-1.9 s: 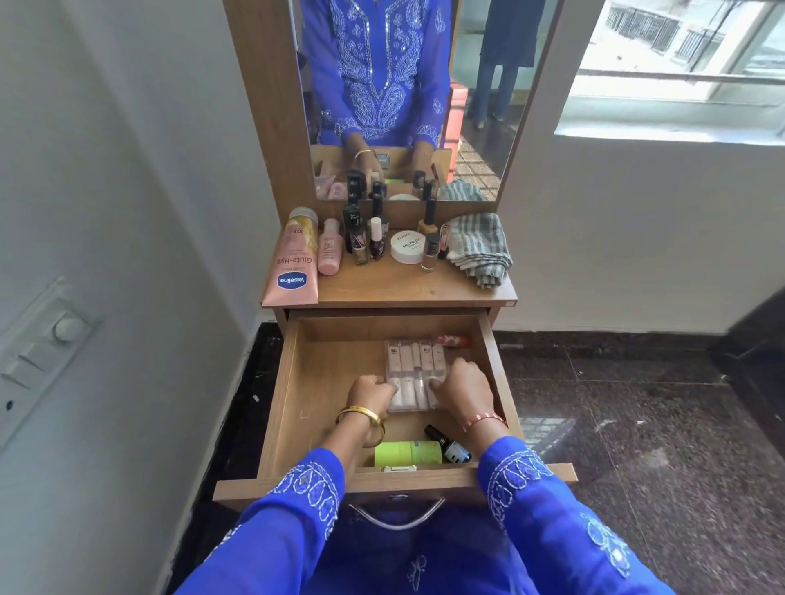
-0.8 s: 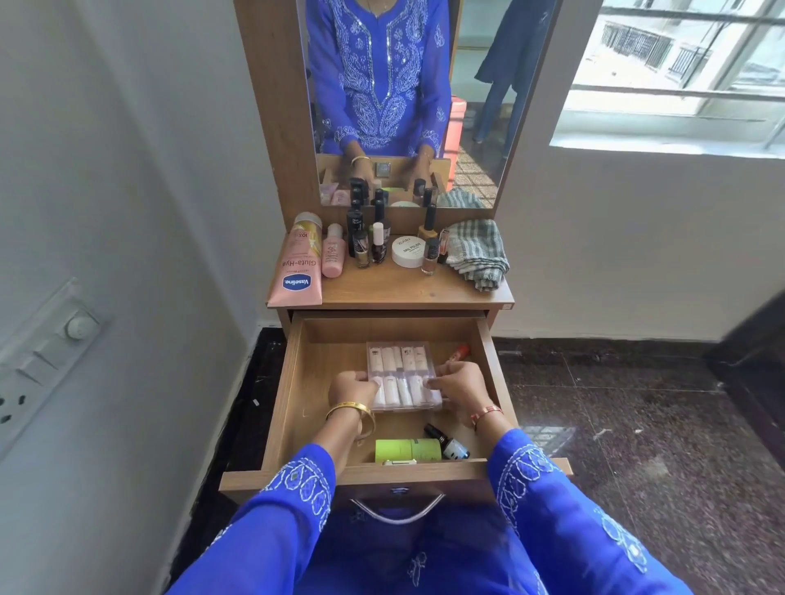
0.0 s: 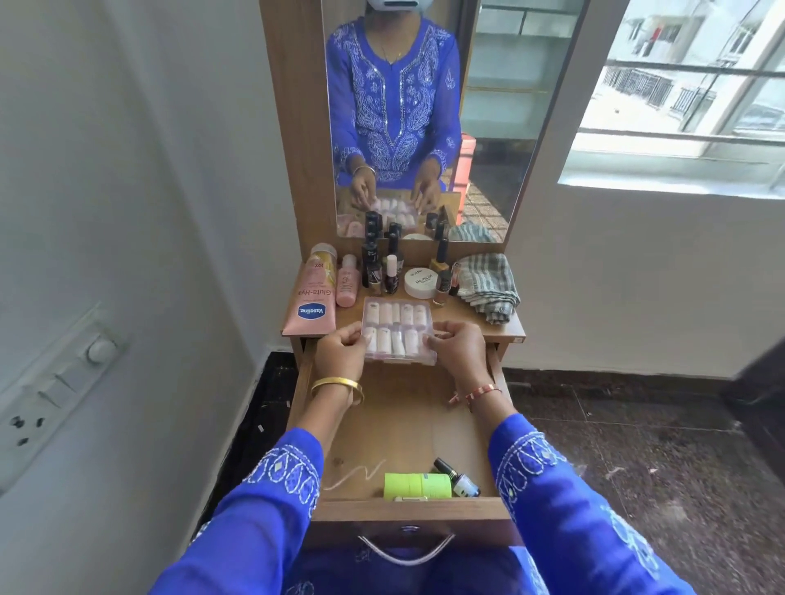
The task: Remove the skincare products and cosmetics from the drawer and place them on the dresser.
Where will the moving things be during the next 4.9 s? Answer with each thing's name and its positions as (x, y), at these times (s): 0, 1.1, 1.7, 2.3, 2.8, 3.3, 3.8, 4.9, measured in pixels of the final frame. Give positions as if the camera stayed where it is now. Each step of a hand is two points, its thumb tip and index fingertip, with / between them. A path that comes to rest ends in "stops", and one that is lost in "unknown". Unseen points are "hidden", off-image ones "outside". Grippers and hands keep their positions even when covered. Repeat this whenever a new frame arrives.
clear plastic case of artificial nails: (397, 331) (398, 311) stops
pink lip balm tube with red cap: (467, 387) (467, 387) (467, 387) (442, 395) (423, 402) (415, 395) (416, 408) (399, 302)
nail polish bottle with black cap and pale blue label: (457, 480) (457, 480) (457, 480) (457, 480) (457, 480) (457, 480) (465, 484) (446, 302)
left hand: (364, 335)/(360, 322) (377, 334)/(369, 311) (368, 353)/(362, 338) (393, 398)/(401, 391) (402, 409)/(411, 409) (398, 404)/(400, 406) (401, 408)/(402, 410) (395, 306)/(388, 305)
right hand: (425, 336)/(431, 326) (422, 323)/(429, 309) (453, 358)/(447, 357) (458, 393)/(453, 392) (428, 391)/(432, 386) (442, 422)/(448, 433) (439, 455)/(445, 451) (457, 286)/(455, 279)

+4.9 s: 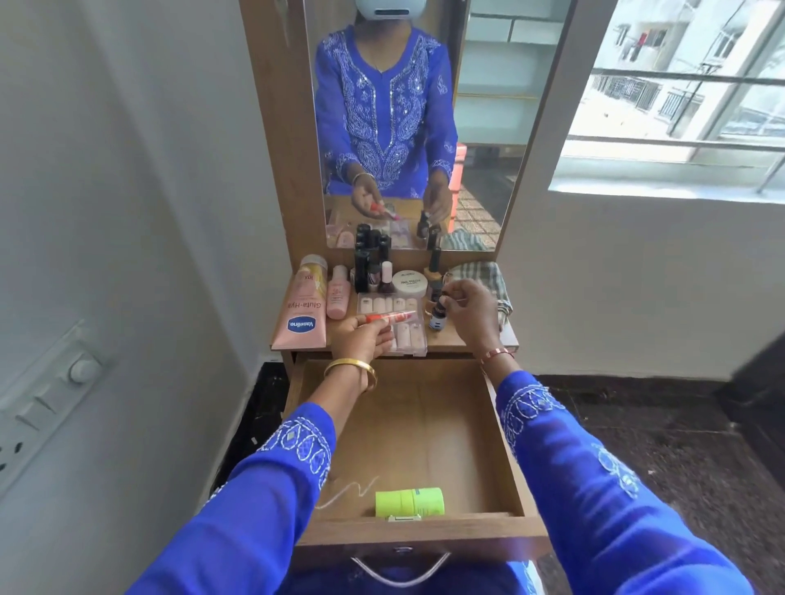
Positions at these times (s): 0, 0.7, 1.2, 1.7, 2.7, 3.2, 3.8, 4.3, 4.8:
pink lip balm tube with red cap: (389, 318) (404, 310) (460, 323) (455, 325) stops
lime green cylindrical bottle: (410, 503) (410, 503) (410, 503) (410, 503) (399, 463) (391, 414) (392, 368) (393, 295) (390, 294)
grey and white checked rag: (486, 282) (486, 282) (486, 282) (486, 282) (486, 282) (486, 282) (486, 282) (486, 282) (471, 294)
left hand: (386, 319)/(379, 318) (393, 314)/(395, 309) (401, 327)/(408, 325) (396, 339)/(404, 336) (369, 424)/(379, 424) (380, 415)/(397, 431) (360, 378)/(383, 392) (365, 309)/(375, 308) (388, 319)/(397, 316)
right hand: (449, 298)/(447, 291) (423, 319)/(421, 306) (465, 328)/(470, 334) (458, 331)/(462, 333) (403, 479)/(402, 460) (385, 421)/(393, 382) (386, 356)/(401, 340) (381, 292)/(398, 263) (482, 277)/(489, 274)

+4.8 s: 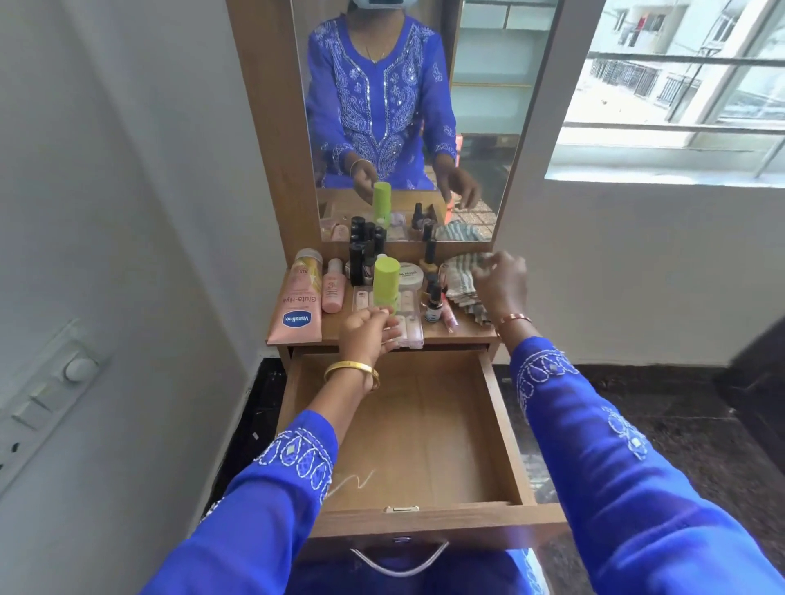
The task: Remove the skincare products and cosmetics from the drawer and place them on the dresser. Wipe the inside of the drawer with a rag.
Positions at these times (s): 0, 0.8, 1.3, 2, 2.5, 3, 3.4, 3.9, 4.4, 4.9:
grey and white checked rag: (467, 285) (491, 282) (472, 363) (434, 405) (434, 408) (385, 459) (409, 466) (344, 404) (334, 455) (369, 471)
left hand: (383, 312)/(393, 308) (404, 325)/(416, 324) (419, 364)/(428, 372) (385, 401)/(392, 395) (316, 386)/(325, 380) (290, 397)/(289, 378) (290, 399)/(288, 378) stops
right hand: (478, 267)/(485, 264) (488, 285)/(506, 285) (471, 376)/(486, 373) (442, 389)/(441, 384) (413, 444)/(416, 404) (380, 471)/(375, 425) (407, 477)/(395, 427) (341, 432)/(326, 398) (334, 471)/(309, 451) (398, 487)/(360, 485)

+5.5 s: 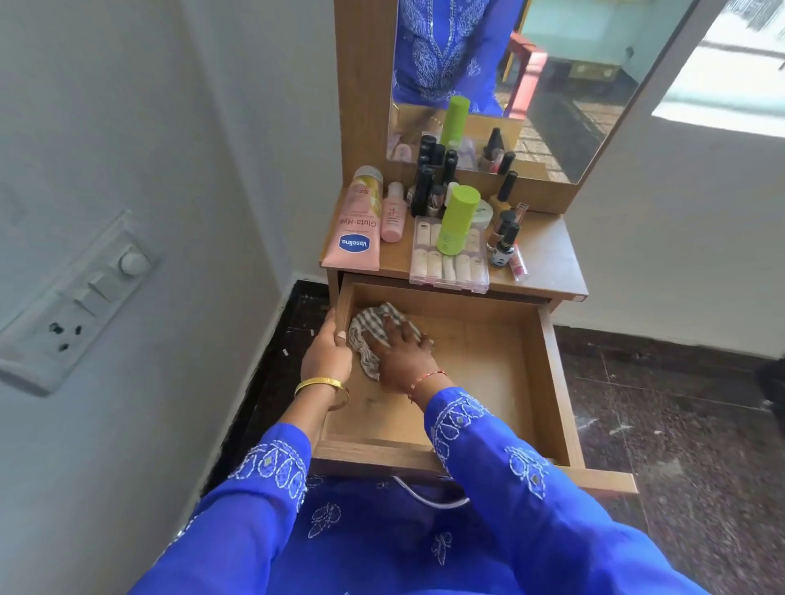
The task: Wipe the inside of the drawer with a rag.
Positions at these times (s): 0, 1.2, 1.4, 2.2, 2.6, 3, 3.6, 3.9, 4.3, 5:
grey and white checked rag: (379, 336) (365, 416) (439, 388) (389, 420) (361, 406) (358, 332) (388, 430) (411, 432) (508, 444) (545, 393)
right hand: (375, 364)/(364, 330) (353, 413)/(352, 380) (434, 377)/(439, 343) (385, 419)/(376, 413) (350, 401)/(347, 379) (356, 331)/(359, 303) (379, 417)/(357, 417) (406, 420)/(383, 419) (512, 424)/(514, 432) (496, 393)/(501, 389)

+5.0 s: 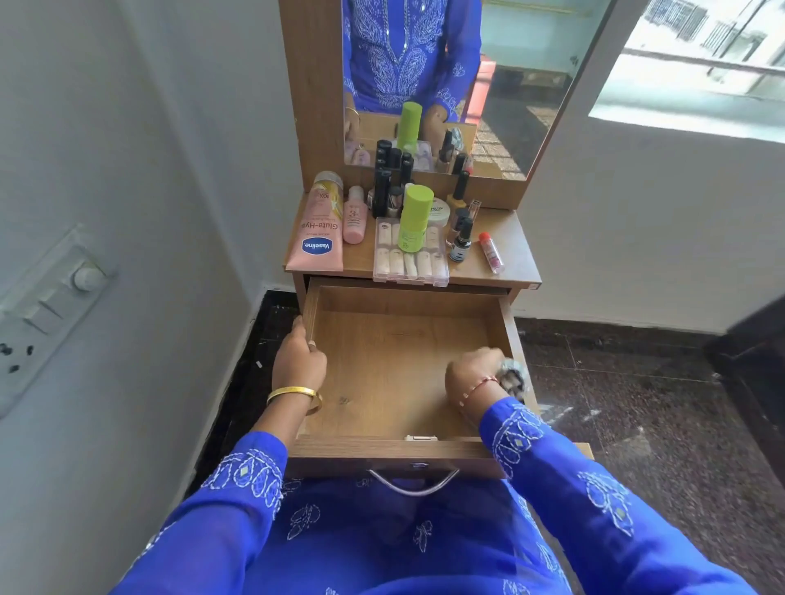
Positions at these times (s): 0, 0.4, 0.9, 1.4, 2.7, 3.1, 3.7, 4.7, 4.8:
grey and white checked rag: (509, 378) (508, 344) (454, 415) (454, 320) (373, 402) (397, 354) (384, 363) (375, 374) (376, 374)
left hand: (305, 343)/(295, 311) (305, 344)/(296, 311) (304, 345)/(295, 313) (305, 343)/(295, 313) (302, 337)/(288, 306) (360, 331)/(364, 333) (360, 350)/(368, 336) (364, 341)/(375, 346) (361, 340)/(369, 344)
right hand: (464, 381)/(469, 378) (463, 343)/(467, 339) (444, 411)/(424, 414) (470, 321)/(495, 311) (371, 395)/(352, 391) (402, 350)/(390, 334) (396, 337)/(390, 338) (365, 368)/(378, 353) (366, 367)/(382, 361)

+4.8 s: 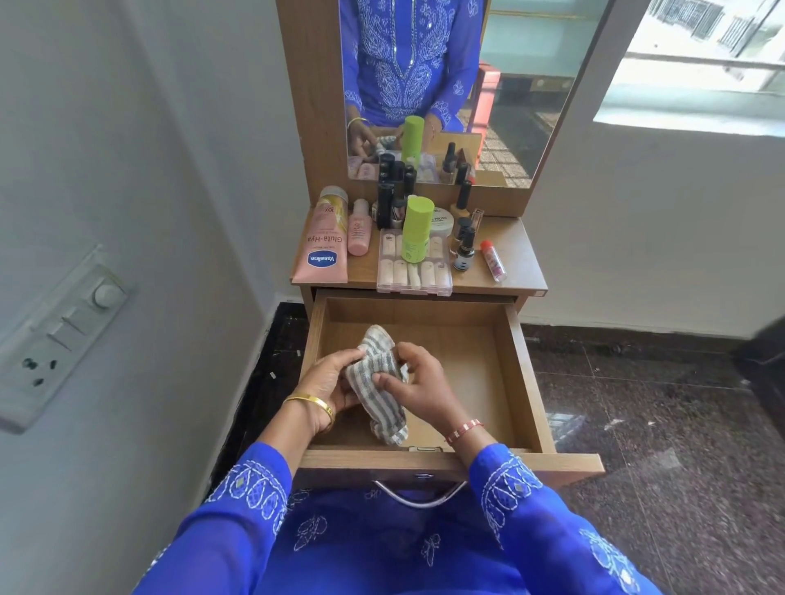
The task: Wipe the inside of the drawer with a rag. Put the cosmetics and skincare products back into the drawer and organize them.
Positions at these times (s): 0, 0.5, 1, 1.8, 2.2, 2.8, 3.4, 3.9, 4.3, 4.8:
pink lip balm tube with red cap: (492, 260) (492, 260) (492, 260) (492, 260) (492, 260) (492, 260) (492, 260) (494, 248) (488, 247) (483, 245)
grey and white checked rag: (380, 384) (393, 383) (380, 369) (382, 383) (391, 378) (394, 345) (451, 343) (539, 251) (521, 253) (506, 231)
left hand: (366, 351)/(374, 354) (359, 342)/(362, 356) (356, 337)/(356, 336) (381, 344)/(368, 333) (375, 344)/(382, 342) (386, 337)/(403, 339) (433, 299)/(449, 305) (518, 263)/(517, 248) (498, 275)/(502, 256) (488, 270)/(492, 252)
right hand: (371, 378)/(386, 371) (388, 351)/(394, 351) (377, 362)/(394, 355) (377, 365)/(380, 352) (392, 339)/(394, 345) (403, 381)/(391, 340) (461, 336)/(465, 334) (550, 242)/(551, 249) (526, 255)/(538, 252) (503, 249)/(509, 242)

